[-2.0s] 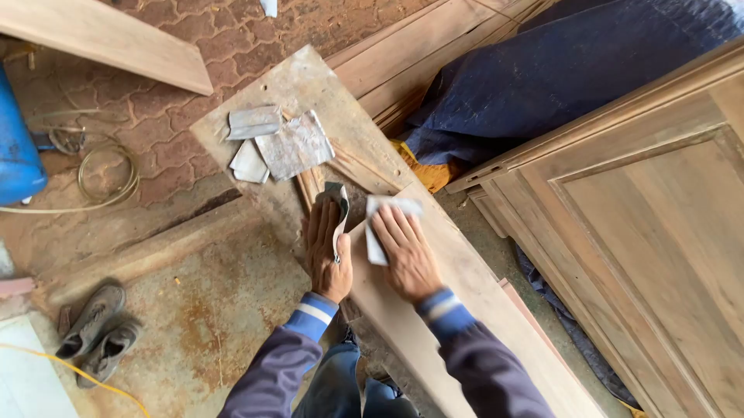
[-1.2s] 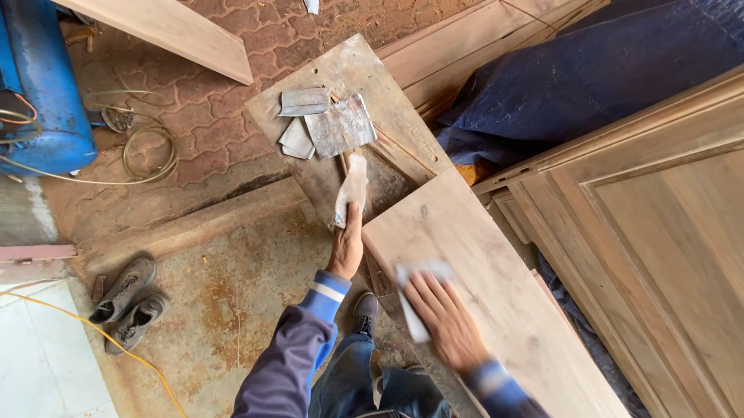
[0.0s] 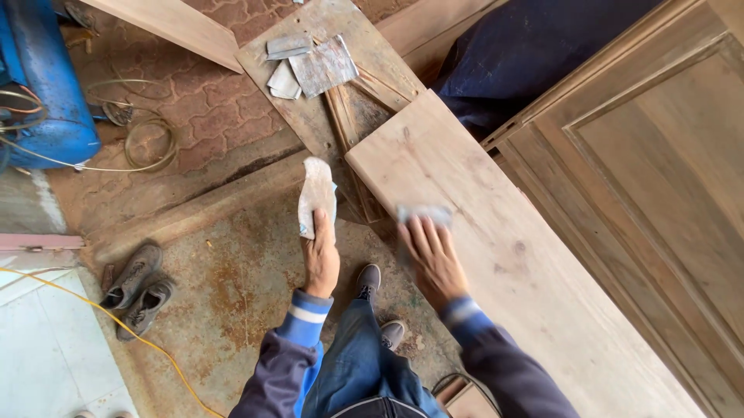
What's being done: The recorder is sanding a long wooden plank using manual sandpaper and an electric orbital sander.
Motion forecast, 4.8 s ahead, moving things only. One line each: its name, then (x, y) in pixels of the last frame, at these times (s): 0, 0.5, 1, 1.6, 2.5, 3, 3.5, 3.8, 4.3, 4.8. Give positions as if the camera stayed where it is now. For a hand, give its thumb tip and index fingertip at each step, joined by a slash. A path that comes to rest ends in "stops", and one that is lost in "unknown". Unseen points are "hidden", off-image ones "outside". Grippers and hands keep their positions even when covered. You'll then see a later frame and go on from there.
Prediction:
worn blue-backed sandpaper: (316, 196) (368, 161) (415, 174) (414, 168) (431, 180) (534, 328) (495, 259) (418, 204) (413, 218) (414, 220)
folded light gray sandpaper: (423, 222) (396, 192) (484, 332) (525, 321) (560, 397) (564, 414) (514, 303) (483, 236) (470, 191) (512, 228)
left hand: (319, 214)/(319, 198) (374, 176)/(369, 145) (405, 210)/(424, 176) (401, 200)/(420, 168) (417, 216)/(440, 181) (499, 341)/(546, 330) (475, 285)/(498, 253) (420, 225)/(415, 195) (409, 243)/(412, 209) (411, 244)/(411, 209)
right hand: (419, 257)/(404, 221) (389, 222)/(391, 183) (444, 334)/(488, 319) (495, 319)/(532, 312) (538, 387)/(556, 378) outside/(576, 408) unknown

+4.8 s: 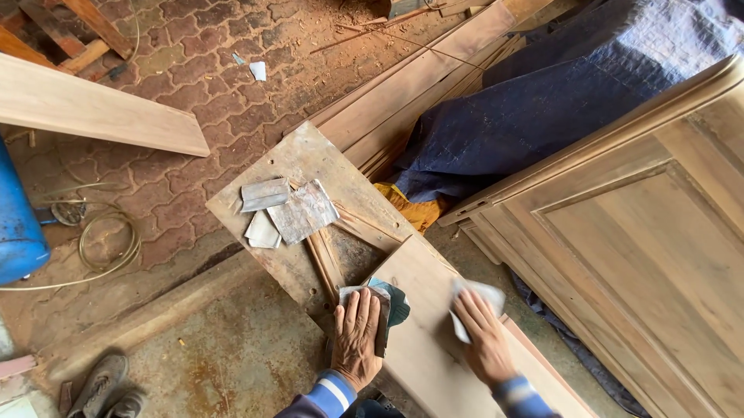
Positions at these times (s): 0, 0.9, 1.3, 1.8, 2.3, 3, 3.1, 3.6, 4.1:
worn blue-backed sandpaper: (378, 308) (378, 304) (383, 304) (312, 277) (313, 233) (387, 229) (426, 298) (457, 387) (445, 316)
folded light gray sandpaper: (477, 305) (411, 258) (479, 328) (519, 367) (454, 331) (507, 385) (400, 346) outside outside
left hand: (378, 332)/(373, 297) (380, 333)/(375, 298) (383, 333)/(377, 295) (325, 290)/(317, 268) (321, 247)/(319, 232) (380, 250)/(391, 214) (396, 306)/(425, 281) (421, 386)/(464, 393) (417, 329)/(446, 320)
right hand: (467, 331)/(455, 296) (416, 286)/(396, 255) (468, 349)/(462, 321) (511, 379)/(505, 350) (431, 351)/(450, 321) (476, 389)/(509, 372) (386, 368)/(425, 340) outside outside

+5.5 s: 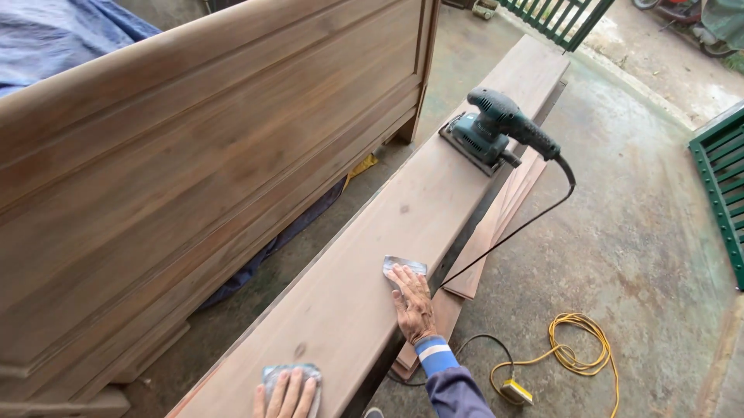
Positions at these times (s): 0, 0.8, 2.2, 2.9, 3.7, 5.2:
worn blue-backed sandpaper: (292, 383) (347, 279) (280, 295) (498, 268) (454, 141) hidden
folded light gray sandpaper: (403, 273) (387, 298) (456, 289) (552, 253) (529, 78) hidden
left hand: (309, 403)/(306, 382) (360, 304)/(360, 270) (293, 320)/(292, 293) (496, 276)/(495, 256) (469, 149)/(454, 131) unknown
right hand: (394, 292)/(390, 273) (369, 318)/(373, 294) (462, 308)/(452, 287) (567, 254)/(562, 254) (533, 88)/(523, 76) unknown

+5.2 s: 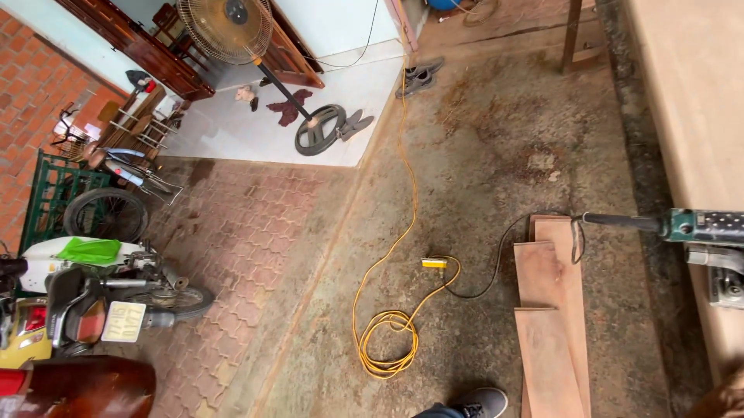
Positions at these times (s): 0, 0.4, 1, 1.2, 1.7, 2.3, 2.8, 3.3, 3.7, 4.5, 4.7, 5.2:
worn blue-backed sandpaper: hidden hidden (709, 222) (707, 200) (701, 199) (674, 196) (684, 188) (701, 209) (700, 203) (705, 208) (699, 204) (694, 203)
folded light gray sandpaper: hidden hidden outside outside outside outside outside outside outside (695, 344) (707, 391) (656, 289)

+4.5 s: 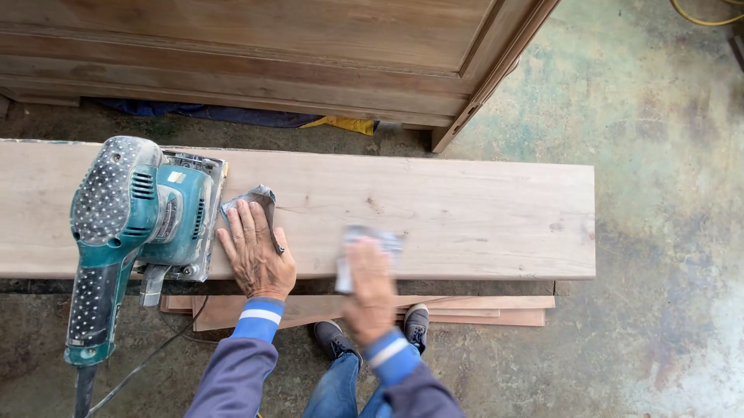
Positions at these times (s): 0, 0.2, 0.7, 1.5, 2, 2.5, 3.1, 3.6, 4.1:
worn blue-backed sandpaper: (253, 209) (248, 211) (247, 214) (275, 245) (295, 208) (295, 206) (287, 201) (262, 210) (248, 226)
folded light gray sandpaper: (367, 254) (398, 259) (324, 265) (587, 265) (363, 263) (327, 267) (338, 253) (553, 266) (562, 232)
left hand: (278, 233)/(251, 205) (274, 233)/(248, 205) (273, 236)/(249, 206) (304, 268)/(299, 238) (292, 242)/(300, 204) (299, 230)/(301, 202) (285, 229)/(290, 200) (292, 233)/(270, 202) (279, 244)/(257, 213)
right hand: (363, 279)/(361, 247) (391, 281)/(386, 254) (337, 289)/(324, 254) (559, 271)/(571, 255) (370, 299)/(350, 267) (343, 299)/(305, 284) (345, 286)/(312, 258) (515, 281)/(518, 252) (522, 251)/(529, 224)

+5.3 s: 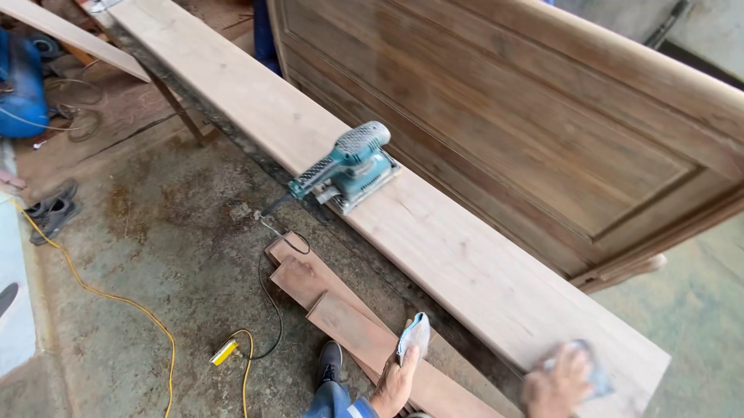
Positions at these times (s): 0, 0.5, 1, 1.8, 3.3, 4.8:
worn blue-backed sandpaper: (414, 338) (316, 329) (176, 346) (262, 199) outside (591, 323)
folded light gray sandpaper: (580, 369) (319, 307) (189, 345) (247, 205) hidden hidden
teal electric orbital sander: (355, 168) (355, 168) (366, 147) (414, 212) hidden (556, 329)
left hand: (414, 345)/(415, 333) (321, 326)/(339, 314) (189, 337)/(199, 331) (247, 201)/(257, 196) (385, 409)/(396, 415) (573, 304)/(565, 290)
right hand: (545, 360)/(553, 344) (320, 343)/(319, 315) (341, 134)/(358, 158) (399, 214)/(405, 217) unknown

